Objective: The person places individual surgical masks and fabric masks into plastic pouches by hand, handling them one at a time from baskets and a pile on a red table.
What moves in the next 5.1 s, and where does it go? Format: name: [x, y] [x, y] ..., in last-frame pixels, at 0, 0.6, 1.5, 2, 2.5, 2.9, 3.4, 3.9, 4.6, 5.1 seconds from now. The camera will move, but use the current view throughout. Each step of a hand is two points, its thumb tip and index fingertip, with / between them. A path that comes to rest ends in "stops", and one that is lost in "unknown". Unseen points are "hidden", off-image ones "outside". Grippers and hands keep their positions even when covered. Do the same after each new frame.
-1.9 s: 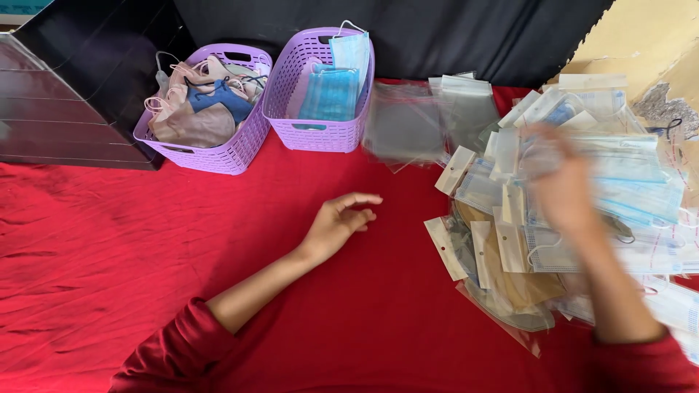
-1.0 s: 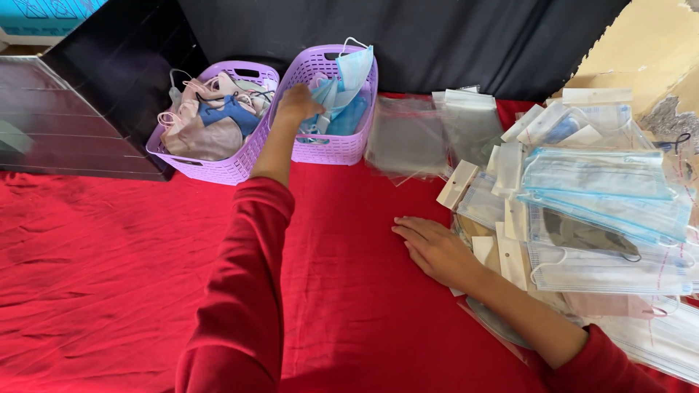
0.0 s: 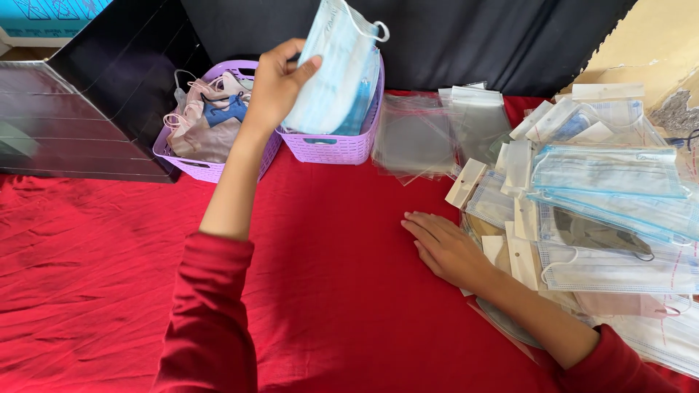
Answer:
light blue surgical mask: [331, 68] [396, 226] [412, 220] [397, 199] [404, 207] [401, 228] [403, 228] [401, 231] [394, 228] [392, 230]
clear pouch with white header: [481, 124] [481, 124] [481, 124] [481, 124] [481, 124] [481, 124] [481, 124] [483, 125] [377, 210] [368, 162]
left hand: [322, 58]/[324, 57] [407, 207]/[418, 191] [384, 209]/[386, 202] [357, 189]/[365, 171] [367, 192]/[376, 171] [384, 175]/[384, 169] [459, 152]/[470, 151] [479, 118]/[479, 118] [368, 147]/[382, 145] [368, 147]/[367, 127]
right hand: [417, 243]/[403, 223] [449, 205]/[443, 192] [438, 209]/[445, 204] [466, 200]/[469, 189] [450, 210]/[454, 193] [435, 217]/[436, 209] [428, 222]/[424, 210] stops

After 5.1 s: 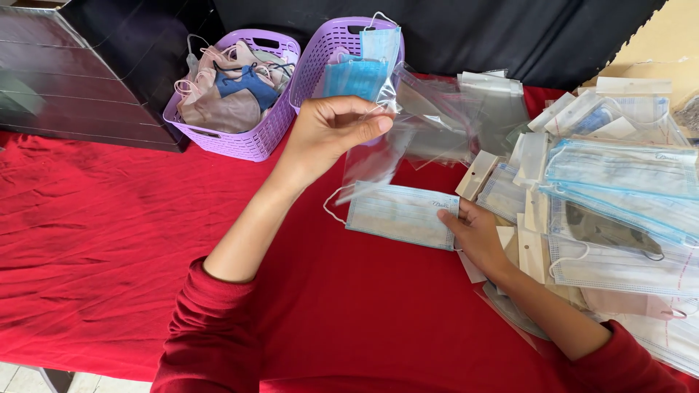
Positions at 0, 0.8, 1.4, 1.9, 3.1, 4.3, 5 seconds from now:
light blue surgical mask: [402, 216] [406, 213] [475, 181] [481, 177] [511, 164] [525, 152] [461, 177]
clear pouch with white header: [391, 142] [352, 135] [363, 199] [356, 204] [359, 202] [353, 196] [352, 194]
left hand: [391, 126]/[391, 106] [354, 111]/[369, 107] [411, 223]/[414, 202] [402, 218]/[398, 191] [387, 218]/[378, 208] [388, 174]/[382, 174] [389, 165]/[388, 163]
right hand: [437, 212]/[440, 198] [447, 208]/[440, 199] [516, 174]/[516, 181] [525, 173]/[524, 175] [560, 157]/[562, 162] [586, 150]/[592, 162] [513, 179]/[509, 169]

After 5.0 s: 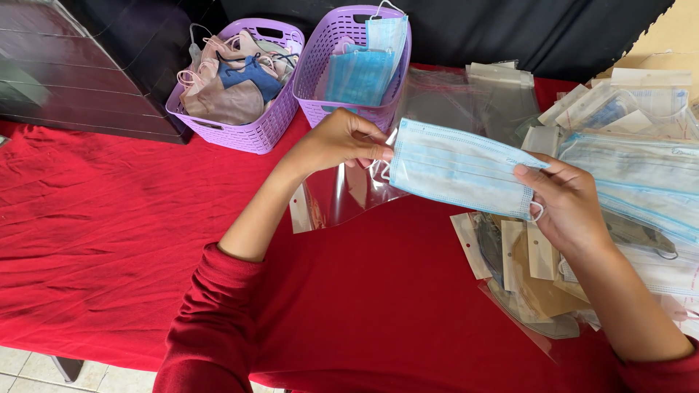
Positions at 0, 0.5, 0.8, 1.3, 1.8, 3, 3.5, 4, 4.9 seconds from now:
light blue surgical mask: [466, 169] [457, 188] [463, 192] [462, 188] [464, 183] [453, 184] [458, 191] [428, 195] [426, 182]
clear pouch with white header: [355, 184] [352, 197] [352, 199] [353, 192] [356, 180] [358, 181] [362, 180] [363, 172] [373, 166]
left hand: [393, 156]/[392, 153] [394, 169]/[399, 167] [396, 177]/[402, 176] [390, 158]/[392, 159] [391, 154]/[396, 151] [397, 150]/[401, 152] [403, 155]/[409, 149] [422, 161]/[426, 137] [387, 180]/[384, 174]
right hand: [520, 171]/[516, 161] [509, 178]/[500, 168] [513, 179]/[503, 172] [512, 179]/[504, 177] [517, 176]/[510, 176] [505, 182]/[500, 185] [512, 185]/[504, 172] [468, 196]/[465, 191] [465, 193]/[461, 192]

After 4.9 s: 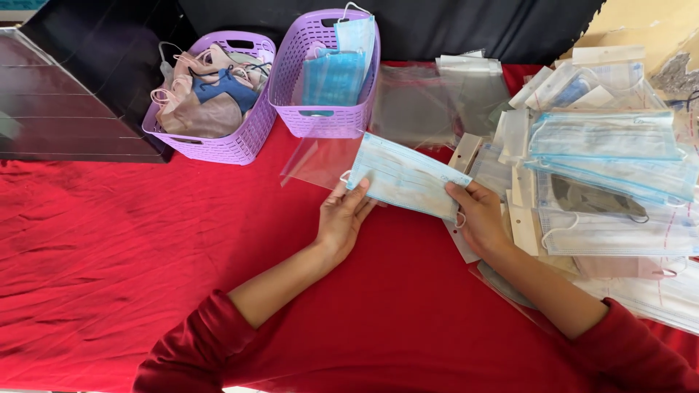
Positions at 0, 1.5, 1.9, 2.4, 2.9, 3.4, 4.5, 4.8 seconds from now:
light blue surgical mask: [407, 177] [402, 188] [404, 188] [402, 187] [388, 181] [381, 177] [384, 188] [380, 192]
clear pouch with white header: [355, 167] [370, 176] [368, 177] [375, 182] [365, 177] [360, 172] [366, 184] [364, 187]
left hand: [370, 180]/[366, 173] [384, 200]/[383, 177] [395, 213]/[395, 193] [384, 194]/[395, 195] [355, 179]/[360, 169] [351, 175]/[355, 164] [406, 225]/[413, 203] [395, 210]/[400, 192]
right hand: [447, 183]/[443, 183] [433, 196]/[434, 191] [433, 198]/[434, 193] [437, 199]/[438, 193] [446, 196]/[442, 188] [439, 204]/[435, 194] [428, 208]/[425, 196] [427, 210]/[423, 197]

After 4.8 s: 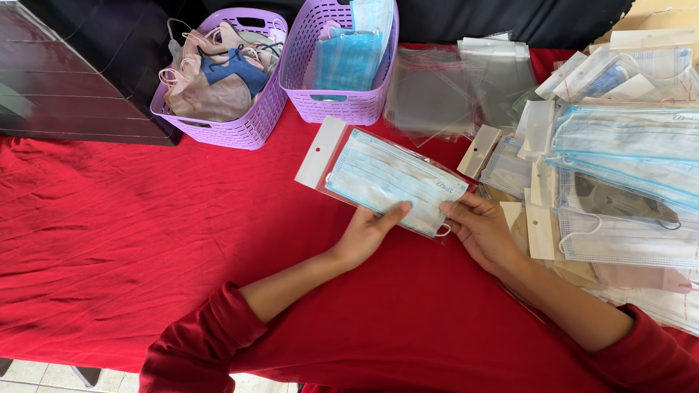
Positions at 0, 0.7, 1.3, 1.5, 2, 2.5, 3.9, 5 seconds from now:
light blue surgical mask: [394, 182] [393, 180] [440, 169] [578, 167] [645, 175] stops
clear pouch with white header: [378, 177] [378, 176] [426, 168] [559, 169] [631, 175] stops
pale pink fabric mask: [213, 98] [213, 98] [213, 98] [213, 98] [213, 98] [206, 95] [426, 176] [431, 173]
left hand: [410, 203]/[416, 183] [406, 200]/[408, 181] [390, 203]/[395, 186] [369, 176]/[375, 152] [380, 183]/[394, 169] [245, 79]/[224, 75] [413, 154]/[419, 141] [416, 154]/[420, 148]
right hand: [443, 203]/[439, 189] [467, 195]/[447, 182] [508, 160]/[510, 150] [647, 139]/[647, 119] [458, 180]/[462, 145] [420, 213]/[407, 195] [452, 182]/[451, 159] [472, 168]/[454, 155]

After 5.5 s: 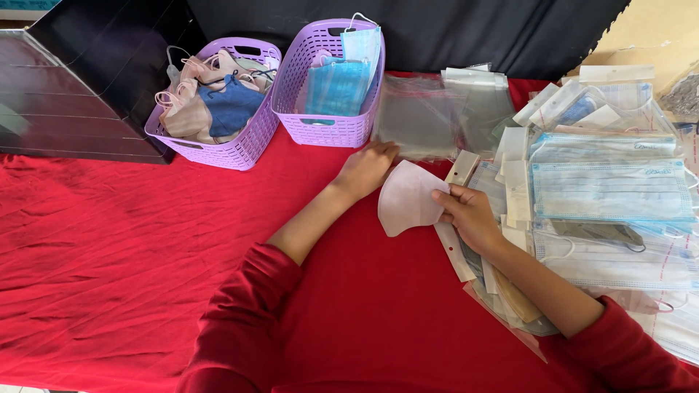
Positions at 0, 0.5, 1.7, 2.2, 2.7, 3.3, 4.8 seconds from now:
pale pink fabric mask: [412, 198] [408, 202] [437, 173] [430, 180] [419, 197] [427, 184] [480, 148]
small clear plastic pouch: [418, 118] [416, 124] [357, 200] [372, 155] [396, 205] [372, 190] [385, 194]
left hand: [393, 167]/[397, 150] [388, 178]/[390, 167] [378, 179]/[379, 169] [375, 149]/[383, 134] [415, 191]/[416, 159] [380, 172]/[380, 164] [393, 186]/[391, 170]
right hand: [435, 194]/[429, 189] [438, 198]/[433, 191] [463, 177]/[462, 167] [456, 181]/[455, 171] [441, 190]/[438, 184] [458, 188]/[456, 179] [509, 161]/[508, 149]

